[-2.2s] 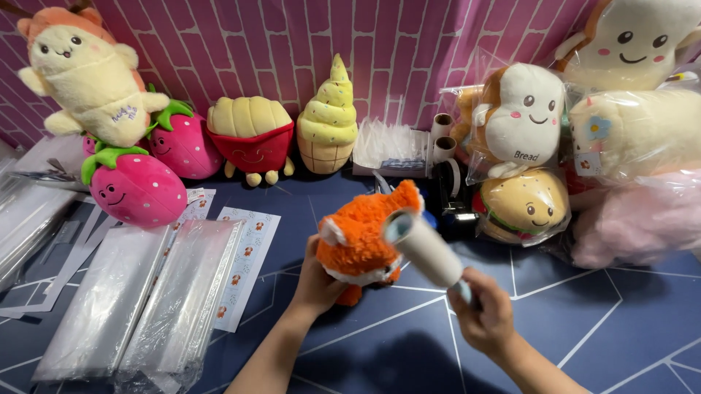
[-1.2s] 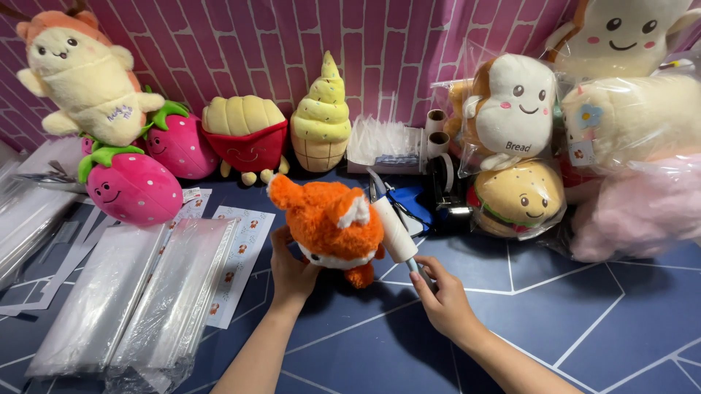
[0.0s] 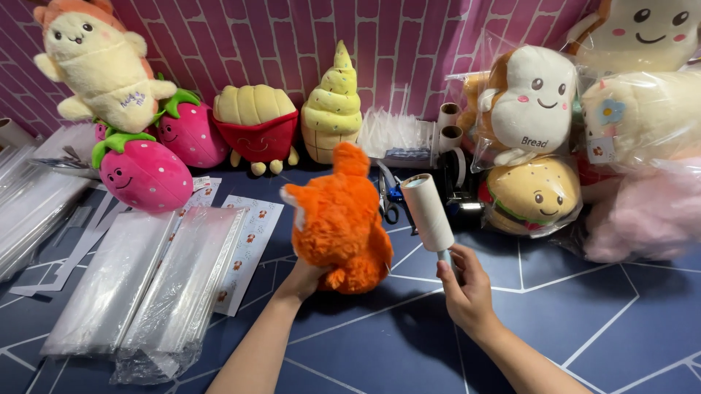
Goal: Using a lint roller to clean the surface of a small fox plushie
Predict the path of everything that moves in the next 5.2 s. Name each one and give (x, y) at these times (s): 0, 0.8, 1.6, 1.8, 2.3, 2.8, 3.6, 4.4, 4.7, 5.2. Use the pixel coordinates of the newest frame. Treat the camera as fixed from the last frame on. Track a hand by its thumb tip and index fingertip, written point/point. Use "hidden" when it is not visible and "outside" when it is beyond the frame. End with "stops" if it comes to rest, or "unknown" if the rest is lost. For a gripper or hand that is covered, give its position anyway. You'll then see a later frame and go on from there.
orange fox plushie: (343, 228) (356, 225) (360, 234) (373, 217) (367, 229) (368, 229) (355, 214) (362, 222) stops
white lint roller: (429, 217) (359, 305) (413, 234) (401, 236) (427, 224) (428, 211) (358, 251) (447, 211) (390, 233) (411, 213)
left hand: (342, 261)/(344, 232) (332, 250)/(342, 228) (337, 239)/(332, 207) (343, 239)/(346, 221) (353, 265)/(352, 226) (369, 279)/(351, 226) (357, 259)/(350, 230) (363, 270)/(353, 240) (366, 268)/(358, 235) (371, 282)/(349, 237)
right hand: (443, 264)/(444, 245) (399, 312)/(393, 297) (436, 262)/(430, 271) (423, 262)/(417, 267) (445, 256)/(439, 267) (450, 245)/(444, 255) (394, 271)/(399, 277) (462, 244)/(444, 244) (417, 262)/(425, 273) (432, 246)/(427, 252)

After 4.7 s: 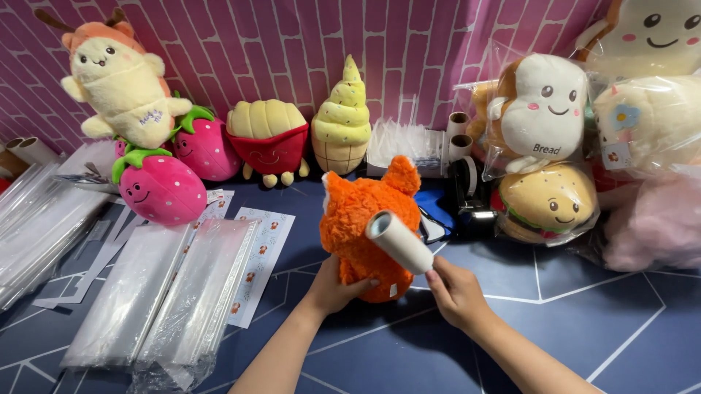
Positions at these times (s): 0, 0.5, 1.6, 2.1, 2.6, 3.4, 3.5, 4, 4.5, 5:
white lint roller: (402, 244) (422, 224) (402, 249) (441, 226) (364, 292) (417, 226) (408, 214) (414, 227) (385, 273) (437, 218)
left hand: (378, 280)/(370, 246) (383, 294)/(360, 248) (376, 283)/(372, 241) (377, 284)/(367, 247) (380, 287)/(375, 250) (375, 280)/(359, 242) (372, 282)/(346, 237) (380, 273)/(353, 240) (376, 283)/(357, 251) (371, 283)/(344, 230)
right hand: (430, 273)/(438, 284) (445, 257)/(440, 262) (427, 280)/(434, 284) (450, 265)/(442, 273) (403, 308)/(419, 308) (444, 263)/(452, 273) (433, 250)/(439, 254) (436, 260)/(428, 256) (415, 292)/(417, 290) (452, 246)/(443, 250)

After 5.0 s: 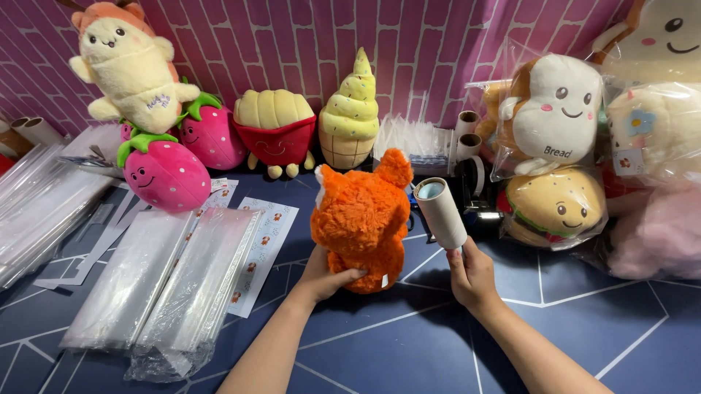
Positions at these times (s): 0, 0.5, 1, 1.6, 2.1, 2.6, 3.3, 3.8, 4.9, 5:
orange fox plushie: (361, 225) (354, 219) (356, 225) (359, 226) (354, 222) (360, 225) (360, 225) (349, 210) (354, 213) (355, 212)
white lint roller: (442, 216) (426, 226) (399, 253) (405, 270) (412, 255) (384, 301) (397, 273) (407, 271) (388, 271) (387, 271)
left hand: (373, 279)/(348, 224) (359, 259)/(350, 224) (333, 231)/(351, 227) (330, 239)/(350, 232) (323, 238)/(342, 234) (314, 240)/(335, 240) (324, 240)/(346, 245) (316, 233)/(323, 211) (356, 244)/(336, 212) (352, 244)/(337, 213)
right hand: (456, 245)/(447, 249) (444, 253)/(440, 256) (432, 260)/(421, 264) (435, 258)/(447, 283) (452, 253)/(454, 281) (417, 276)/(432, 293) (428, 260)/(443, 286) (444, 255)/(449, 281) (426, 258)/(432, 273) (425, 258)/(433, 274)

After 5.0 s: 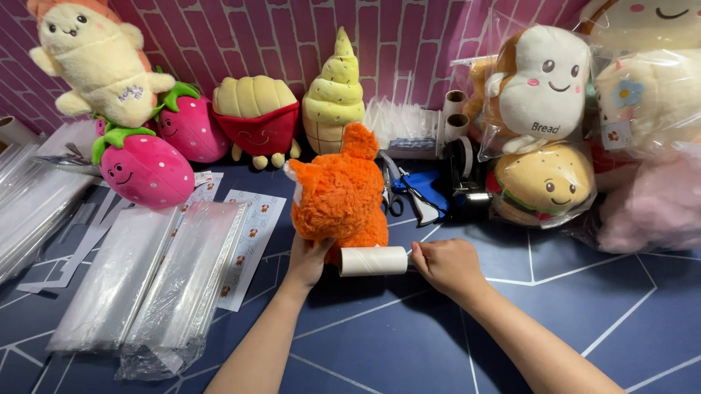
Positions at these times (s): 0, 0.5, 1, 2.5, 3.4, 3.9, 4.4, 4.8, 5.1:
orange fox plushie: (341, 202) (336, 202) (339, 206) (366, 218) (363, 212) (356, 212) (363, 215) (358, 211) (355, 217)
white lint roller: (376, 260) (382, 246) (387, 284) (450, 202) (356, 251) (386, 225) (418, 238) (371, 246) (410, 218)
left hand: (339, 235)/(322, 204) (329, 231)/(319, 194) (326, 227)/(326, 204) (377, 271)/(350, 221) (377, 264)/(345, 214) (379, 260)/(352, 224) (382, 272)/(344, 218) (383, 261)/(353, 206) (363, 270)/(341, 218)
right hand: (413, 245)/(422, 261) (416, 239)/(423, 257) (419, 251)/(430, 269) (454, 237)/(443, 246) (389, 285)/(398, 281) (406, 260)/(411, 260) (426, 263)/(425, 268) (405, 267)/(408, 265) (423, 246)/(430, 241)

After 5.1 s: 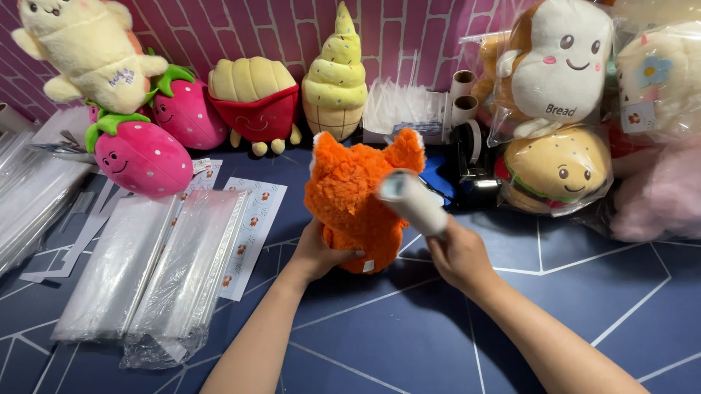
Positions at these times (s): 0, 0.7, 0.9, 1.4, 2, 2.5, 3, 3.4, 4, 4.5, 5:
orange fox plushie: (358, 204) (363, 200) (363, 205) (358, 196) (365, 199) (374, 200) (360, 192) (379, 209) (345, 185) (360, 194) (367, 201)
white lint roller: (415, 205) (379, 233) (412, 197) (423, 190) (379, 232) (425, 184) (451, 174) (440, 172) (452, 172) (450, 169) (411, 227)
left hand: (366, 258)/(343, 205) (378, 254)/(353, 203) (374, 255)/(351, 207) (370, 252)/(340, 204) (388, 252)/(362, 205) (383, 251)/(350, 202) (374, 240)/(342, 198) (382, 250)/(361, 202) (359, 225)/(330, 194) (372, 246)/(346, 203) (381, 253)/(359, 207)
right hand: (428, 234)/(436, 228) (410, 257)/(418, 252) (423, 231)/(429, 227) (433, 228)/(432, 223) (412, 250)/(416, 248) (443, 218)/(443, 227) (466, 210)/(457, 217) (455, 213)/(452, 211) (467, 209)/(441, 216) (460, 208)/(434, 220) (429, 244)/(424, 235)

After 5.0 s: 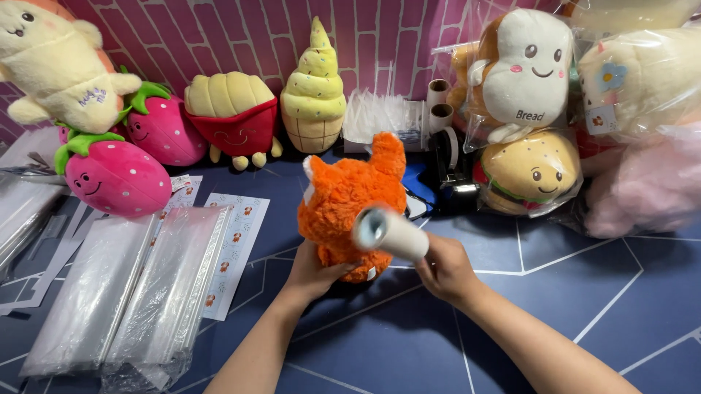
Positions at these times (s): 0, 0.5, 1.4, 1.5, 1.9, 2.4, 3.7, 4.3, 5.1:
orange fox plushie: (349, 210) (347, 208) (354, 211) (353, 214) (370, 229) (340, 199) (326, 198) (341, 205) (320, 200)
white lint roller: (393, 234) (413, 166) (419, 156) (424, 165) (398, 164) (417, 137) (386, 161) (373, 163) (373, 209)
left hand: (366, 262)/(342, 216) (365, 259)/(333, 213) (372, 263)/(334, 212) (373, 269)/(341, 218) (370, 274)/(350, 232) (354, 242)/(325, 206) (337, 232)/(327, 209) (347, 251)/(334, 220) (329, 240)/(324, 216)
right hand: (412, 250)/(407, 242) (437, 204)/(434, 209) (441, 194)/(447, 187) (443, 209)/(443, 194) (436, 197)/(438, 176) (468, 188)/(469, 186) (427, 191)/(429, 190) (406, 196)/(413, 195) (403, 220)/(411, 222)

